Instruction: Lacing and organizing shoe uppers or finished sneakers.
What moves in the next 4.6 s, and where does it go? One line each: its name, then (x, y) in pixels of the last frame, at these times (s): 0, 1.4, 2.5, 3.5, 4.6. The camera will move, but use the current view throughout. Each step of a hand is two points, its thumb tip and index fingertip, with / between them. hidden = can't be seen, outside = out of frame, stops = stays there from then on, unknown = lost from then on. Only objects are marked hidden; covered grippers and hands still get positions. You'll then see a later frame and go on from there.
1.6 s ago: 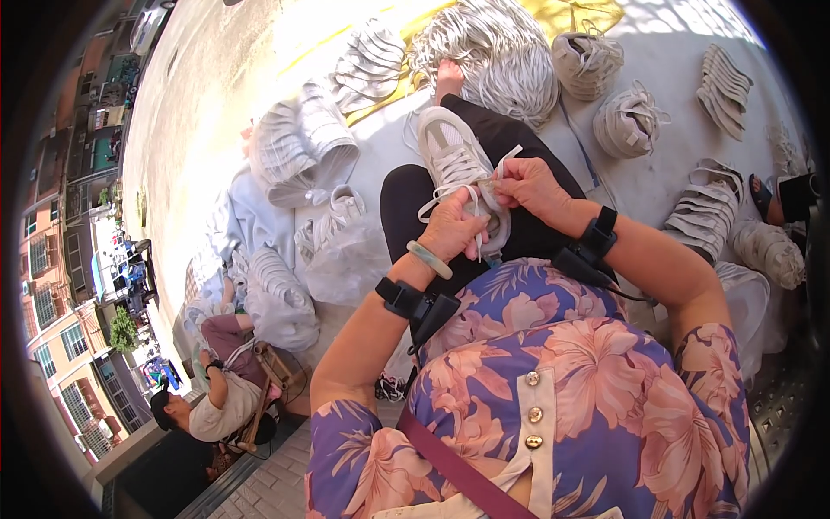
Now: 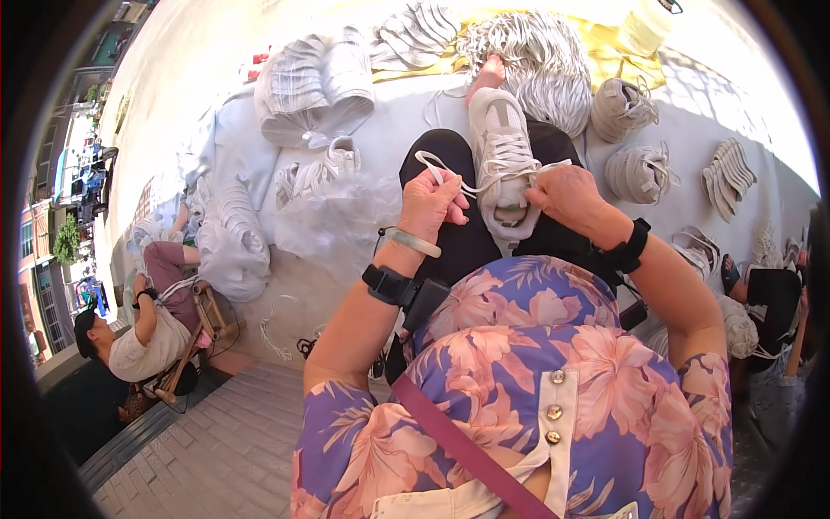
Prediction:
left hand: (459, 178)/(458, 185) (471, 156)/(470, 152) (481, 171)/(481, 162) (462, 154)/(468, 155) (504, 188)/(509, 183)
right hand: (538, 192)/(551, 195) (510, 187)/(506, 190) (508, 189)/(505, 190) (526, 196)/(526, 199) (519, 200)/(528, 186)

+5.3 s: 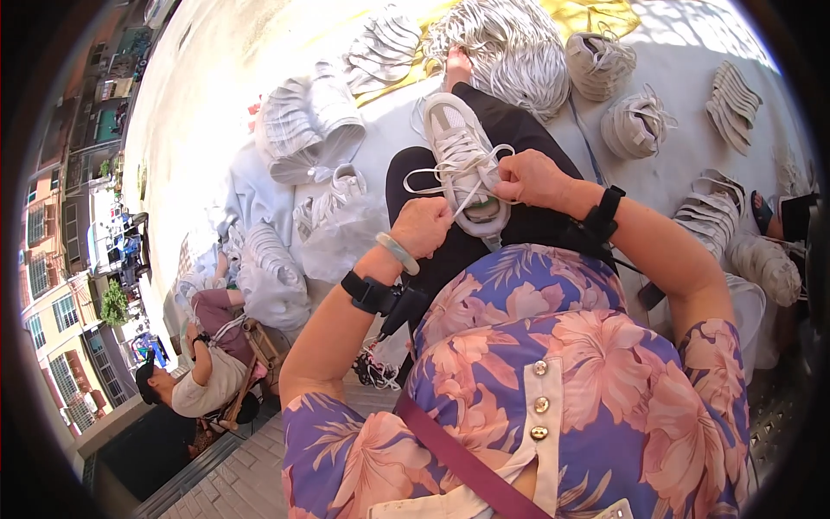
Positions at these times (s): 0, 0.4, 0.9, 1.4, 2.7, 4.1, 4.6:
left hand: (452, 217)/(448, 226) (428, 203)/(423, 198) (446, 169)/(447, 177) (452, 177)/(450, 189) (416, 200)/(420, 209) (412, 174)/(414, 184) (392, 198)/(397, 207)
right hand: (502, 188)/(512, 184) (507, 147)/(501, 138) (494, 148)/(494, 153) (490, 164)/(502, 170) (515, 150)/(515, 159) (491, 161)/(500, 170) (512, 182)/(517, 163)

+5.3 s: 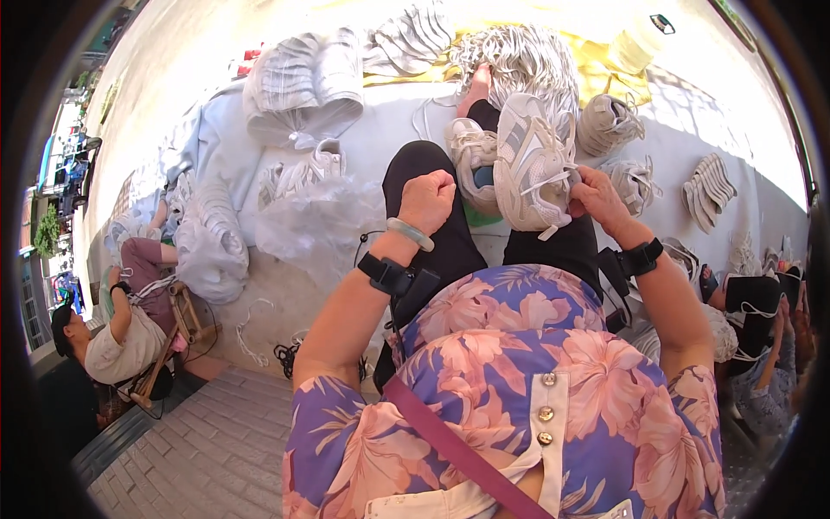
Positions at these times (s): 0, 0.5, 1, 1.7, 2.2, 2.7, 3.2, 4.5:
white laced shoe upper: (533, 162) (499, 160) (493, 155) (481, 147) (689, 216) (681, 261) (660, 266) (674, 224)
small stack of laced shoe uppers: (472, 162) (480, 172) (487, 182) (475, 166) (682, 198) (680, 244) (657, 247) (658, 220)
left hand: (450, 184)/(450, 188) (457, 192)/(456, 188) (466, 200)/(468, 194) (439, 205)/(439, 204) (393, 193)/(395, 195) (369, 203)/(371, 205) (382, 202)/(383, 205) (450, 223)/(438, 242)
right hand: (572, 187)/(565, 187) (543, 151)/(541, 154) (521, 175)/(522, 153) (510, 174)/(513, 167) (683, 238)/(678, 225) (659, 278)/(664, 268) (656, 288)/(651, 274) (673, 252)/(672, 242)

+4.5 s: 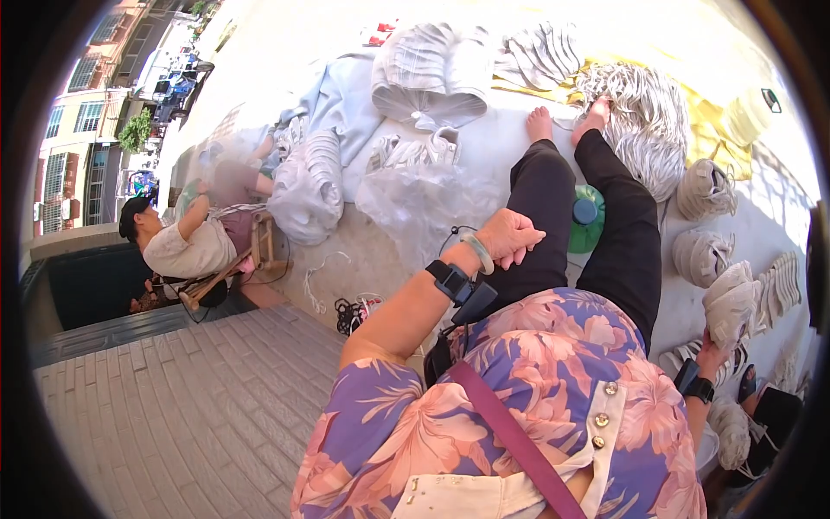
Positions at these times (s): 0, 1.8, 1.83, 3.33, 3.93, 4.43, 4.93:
white laced shoe upper: (737, 309) (673, 324) (675, 324) (668, 285) (668, 285) (668, 285) hidden
small stack of laced shoe uppers: (724, 298) (668, 318) (669, 317) (661, 279) (661, 279) (661, 279) hidden
nested stack of laced white shoe uppers: (702, 257) (702, 257) (702, 257) (702, 257) (702, 257) (697, 235) (660, 187)
left hand: (541, 236)/(527, 249) (455, 218)/(442, 234) (454, 219)/(442, 234) (471, 254)/(465, 275) (468, 256)/(459, 266) (469, 256)/(462, 260) (484, 260)/(466, 278)
right hand: (727, 336)/(730, 326) (653, 334)/(659, 340) (654, 334)/(660, 340) (685, 315)/(683, 314) (634, 207)/(636, 201) (607, 154)/(609, 153) (533, 166)/(533, 162)

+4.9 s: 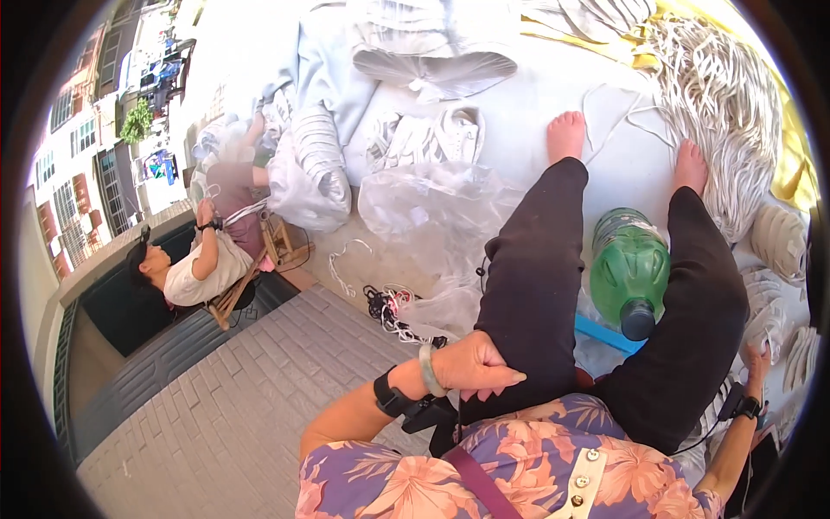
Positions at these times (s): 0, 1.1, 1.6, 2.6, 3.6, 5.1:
nested stack of laced white shoe uppers: (765, 318) (717, 382) (714, 365) (689, 492) hidden hidden
stack of unlaced grey-striped shoe uppers: (425, 140) (425, 140) (425, 140) (425, 140) (425, 140) (445, 139)
empty clear plastic bag: (434, 214) (434, 214) (434, 214) (434, 214) (444, 191) (452, 213)
left hand: (517, 377)/(492, 392) (510, 333)/(488, 358) (514, 333)/(490, 358) (508, 278)/(509, 287) (488, 211)/(491, 202) (442, 149)/(434, 143)
right hand: (618, 180)/(619, 172) (682, 409)/(693, 405) (680, 378)/(690, 376) (735, 319)/(724, 294) unknown

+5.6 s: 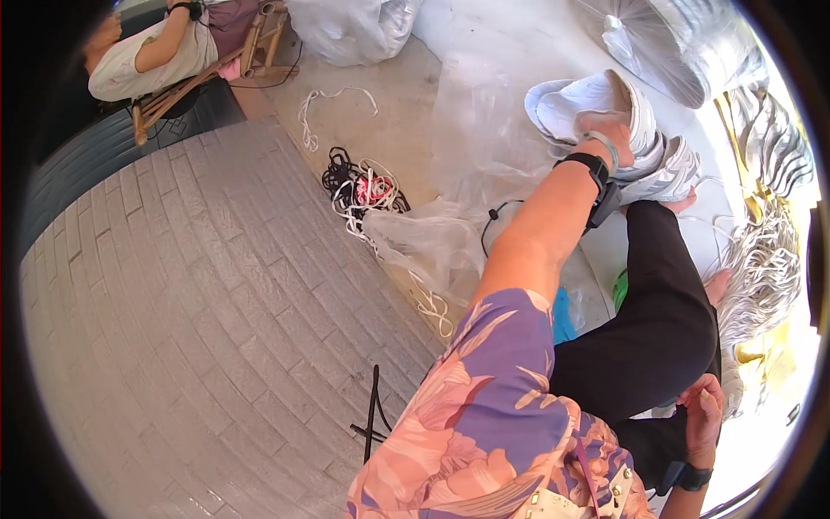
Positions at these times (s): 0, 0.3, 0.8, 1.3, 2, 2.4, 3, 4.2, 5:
stack of unlaced grey-striped shoe uppers: (615, 136) (612, 138) (616, 120) stops
left hand: (622, 154)/(616, 138) (630, 170)/(626, 156) (501, 151)/(491, 143) (504, 273)/(500, 272) (533, 154)/(532, 151) (739, 138)/(731, 129) (733, 189)/(729, 176) (743, 129)/(731, 117) (755, 163)/(744, 146)
right hand: (709, 389)/(699, 384) (719, 382)/(712, 377) (714, 396)/(707, 391) (704, 405)/(699, 404) (695, 432)/(690, 432) (706, 447)/(702, 446) (687, 456)/(703, 441) (684, 462)/(699, 443) (735, 411)/(732, 408)

